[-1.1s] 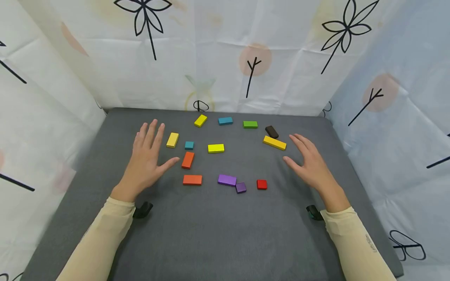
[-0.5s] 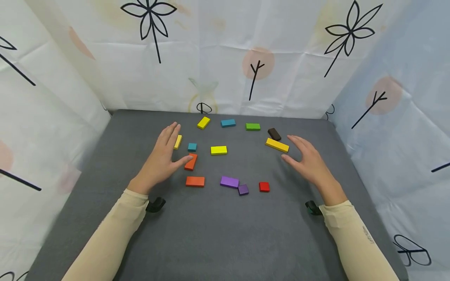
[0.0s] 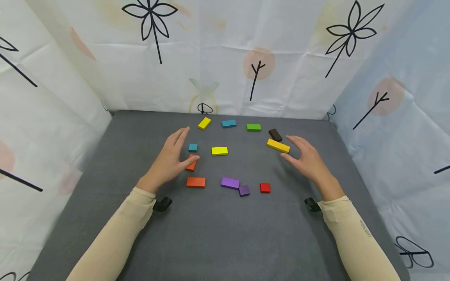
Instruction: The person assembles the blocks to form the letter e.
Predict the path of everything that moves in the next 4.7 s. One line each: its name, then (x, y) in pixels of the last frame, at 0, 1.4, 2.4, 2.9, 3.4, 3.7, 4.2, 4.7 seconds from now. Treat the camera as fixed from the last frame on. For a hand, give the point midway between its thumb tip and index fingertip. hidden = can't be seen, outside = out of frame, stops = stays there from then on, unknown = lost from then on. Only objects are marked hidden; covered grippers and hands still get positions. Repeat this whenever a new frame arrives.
long golden yellow block: (278, 146) (278, 146) (279, 147) (278, 146) (278, 146) (277, 146) (270, 145) (265, 145)
left hand: (191, 144) (209, 145) (218, 152) stops
right hand: (284, 147) (280, 147) (280, 148) (279, 148) (279, 148) (278, 147) (271, 146) (266, 146)

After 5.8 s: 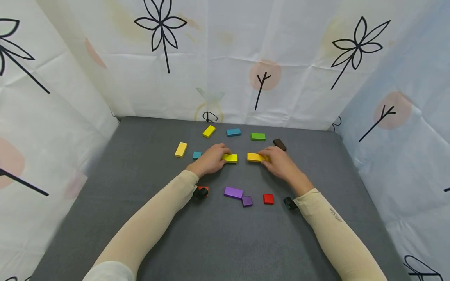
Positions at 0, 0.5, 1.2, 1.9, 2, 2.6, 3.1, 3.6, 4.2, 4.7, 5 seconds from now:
lemon yellow rectangular block: (231, 158) (233, 159) (237, 158) (238, 159) (238, 159) (238, 159) (238, 159) (240, 159) hidden hidden hidden

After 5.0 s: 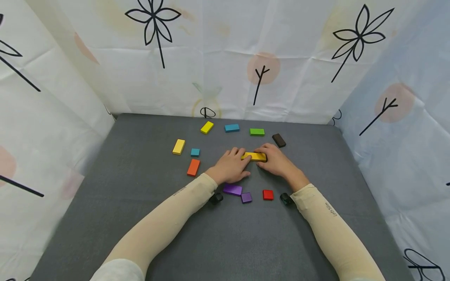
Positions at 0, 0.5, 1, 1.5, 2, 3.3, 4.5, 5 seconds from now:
right hand: (255, 158) (255, 158) (258, 153) (269, 143) (278, 139) (283, 136) (281, 138) (280, 139)

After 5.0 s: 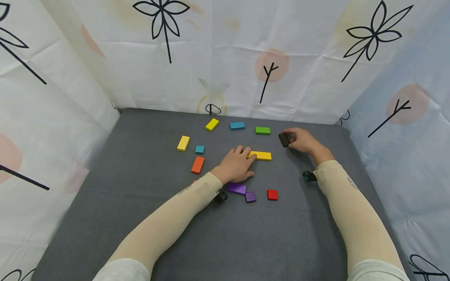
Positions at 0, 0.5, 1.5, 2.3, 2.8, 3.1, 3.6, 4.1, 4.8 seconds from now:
dark brown block: (285, 140) (285, 139) (285, 140) (282, 141) (280, 141) (279, 142) (278, 144) (276, 146) (276, 148)
right hand: (286, 138) (286, 139) (286, 140) (284, 141) (282, 143) (280, 144) (278, 145) (277, 148) (277, 149)

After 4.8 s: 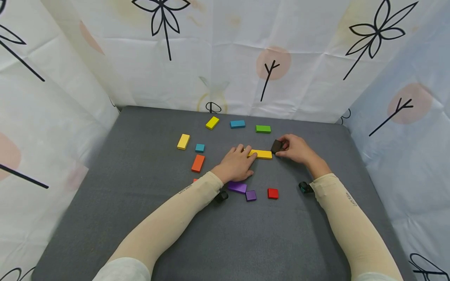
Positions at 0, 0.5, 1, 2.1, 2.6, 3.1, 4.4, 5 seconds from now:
right hand: (277, 148) (277, 148) (277, 148) (277, 148) (277, 148) (277, 148) (274, 133) (271, 128)

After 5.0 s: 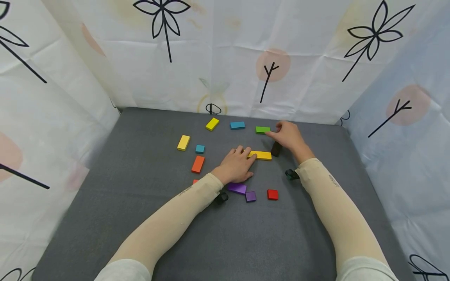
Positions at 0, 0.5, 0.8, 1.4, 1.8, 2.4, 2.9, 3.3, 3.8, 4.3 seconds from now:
green block: (263, 130) (263, 130) (263, 130) (263, 130) (262, 129) (263, 129) (265, 129) (269, 129) (270, 130) (274, 133)
right hand: (271, 129) (269, 128) (268, 127) (265, 129) (262, 132) (261, 132) (266, 130) (269, 128) (269, 129) (274, 131)

